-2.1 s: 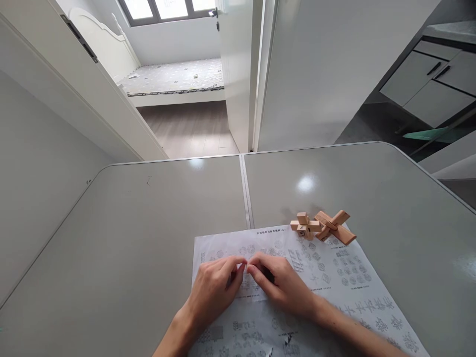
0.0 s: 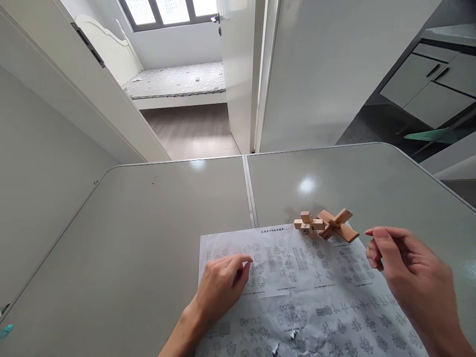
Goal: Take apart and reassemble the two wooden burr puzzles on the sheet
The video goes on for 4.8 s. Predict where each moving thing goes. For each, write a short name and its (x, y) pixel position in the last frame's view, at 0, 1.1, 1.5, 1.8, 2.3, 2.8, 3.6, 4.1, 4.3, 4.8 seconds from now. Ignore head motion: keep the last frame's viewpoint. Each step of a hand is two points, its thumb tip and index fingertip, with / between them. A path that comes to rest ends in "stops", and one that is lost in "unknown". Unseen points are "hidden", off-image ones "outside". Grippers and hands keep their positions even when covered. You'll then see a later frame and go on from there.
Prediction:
notched wooden puzzle slat marked 1: (338, 225) (342, 227) (343, 258) (266, 284) (250, 280) (248, 280) (246, 269) (255, 272) (262, 263) (259, 261)
slotted wooden puzzle slat marked 2: (335, 223) (341, 226) (339, 253) (258, 293) (246, 290) (245, 292) (252, 288) (261, 289) (267, 279) (263, 280)
notched wooden puzzle slat marked 3: (333, 224) (339, 226) (335, 257) (269, 276) (255, 275) (253, 278) (248, 279) (255, 279) (262, 271) (260, 270)
left hand: (244, 264)/(250, 267) (242, 264)/(250, 268) (252, 269)/(253, 267) (222, 338)/(259, 252) (233, 325)/(261, 267) (235, 329)/(257, 264) (260, 326)/(253, 255) (256, 317)/(255, 247) (243, 269)/(250, 247) (245, 269)/(254, 251)
right hand: (374, 230)/(368, 241) (351, 236)/(364, 260) (356, 276)/(352, 288) (279, 303)/(286, 327) (261, 297)/(269, 318) (261, 302)/(259, 315) (257, 288)/(257, 309) (261, 287)/(264, 308) (266, 280)/(266, 301) (265, 280)/(269, 303)

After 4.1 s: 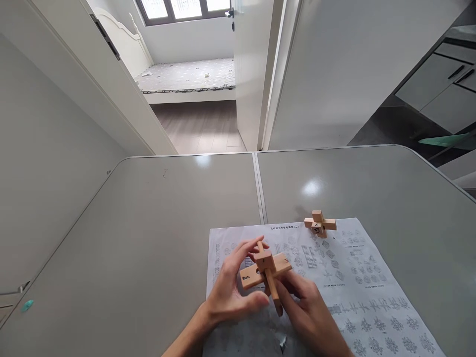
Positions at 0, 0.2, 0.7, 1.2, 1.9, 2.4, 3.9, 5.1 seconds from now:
notched wooden puzzle slat marked 1: (266, 264) (272, 256) (268, 254) (271, 257) (272, 259) (274, 283) (262, 269) (262, 269)
slotted wooden puzzle slat marked 2: (271, 281) (277, 272) (272, 273) (277, 271) (269, 249) (260, 241) (274, 254) (285, 257)
notched wooden puzzle slat marked 3: (264, 271) (271, 264) (268, 263) (272, 265) (262, 257) (257, 243) (268, 255) (274, 276)
left hand: (270, 304)/(265, 240) (255, 259)/(260, 240) (256, 260)/(263, 244) (261, 262)/(267, 247) (254, 254)/(261, 243) (245, 245)/(254, 237) (259, 257)/(264, 248) (278, 293)/(273, 259)
right hand: (272, 278)/(273, 300) (276, 272)/(275, 293) (275, 273)/(277, 295) (278, 272)/(277, 292) (278, 274)/(277, 296) (286, 298)/(288, 320) (283, 281)/(288, 279) (291, 265)/(277, 247)

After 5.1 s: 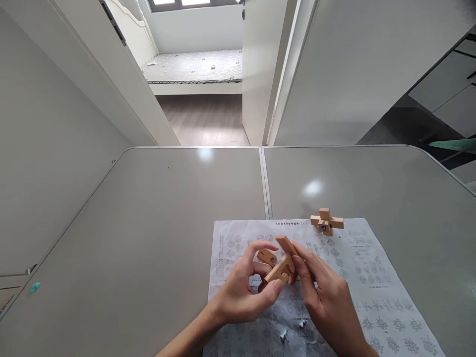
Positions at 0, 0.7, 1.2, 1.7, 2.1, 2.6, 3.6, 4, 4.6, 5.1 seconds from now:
notched wooden puzzle slat marked 1: (269, 259) (269, 259) (269, 259) (269, 259) (269, 259) (269, 259) (269, 259) (269, 259) (279, 266) (297, 280)
slotted wooden puzzle slat marked 2: (291, 252) (285, 247) (286, 247) (289, 246) (289, 244) (301, 237) (288, 243) (282, 246) (281, 250) (301, 265)
notched wooden puzzle slat marked 3: (279, 270) (273, 270) (275, 270) (266, 260) (270, 263) (278, 262) (279, 271) (283, 275) (283, 287) (306, 310)
left hand: (283, 286)/(278, 253) (281, 285)/(276, 255) (281, 292)/(279, 261) (266, 262)/(266, 245) (273, 269)/(272, 251) (283, 280)/(276, 257) (260, 256)/(260, 257) (260, 257)/(262, 254) (263, 257)/(261, 244) (292, 307)/(297, 253)
right hand: (296, 259)/(283, 241) (293, 252)/(289, 251) (295, 254)/(292, 253) (295, 261)/(281, 247) (297, 257)/(288, 247) (307, 245)/(302, 242) (301, 251)/(293, 253) (295, 254)/(287, 252) (297, 261)/(288, 251) (323, 281)/(315, 270)

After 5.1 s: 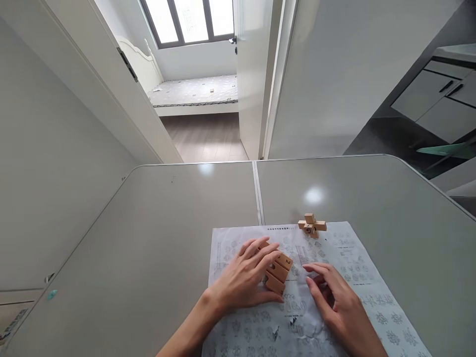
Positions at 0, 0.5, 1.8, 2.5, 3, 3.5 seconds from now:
light wooden block burr puzzle: (312, 225) (312, 225) (312, 225) (310, 221) (275, 259) (283, 272)
notched wooden puzzle slat marked 1: (277, 270) (248, 251) (230, 234) (224, 236) stops
slotted wooden puzzle slat marked 2: (282, 260) (248, 239) (227, 222) (220, 226) stops
notched wooden puzzle slat marked 3: (274, 284) (247, 268) (232, 240) stops
left hand: (284, 304)/(285, 254) (252, 266)/(245, 237) (239, 241)/(229, 220) (252, 259)/(258, 248) (272, 272)/(294, 257) (291, 294)/(300, 264)
right hand: (310, 280)/(304, 270) (308, 280)/(301, 272) (319, 246)/(314, 250) (307, 226)/(302, 237) (287, 264)/(301, 301) (283, 282)/(283, 314)

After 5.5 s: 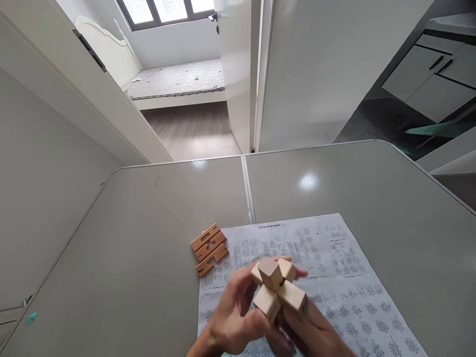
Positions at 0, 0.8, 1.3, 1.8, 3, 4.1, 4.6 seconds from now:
light wooden block burr puzzle: (277, 286) (272, 285) (284, 313) (303, 311) (278, 310) (275, 320) (266, 320)
left hand: (271, 345)/(290, 265) (283, 322)/(282, 268) outside/(298, 283) outside/(289, 255) outside/(289, 275) outside/(281, 281) outside/(275, 284)

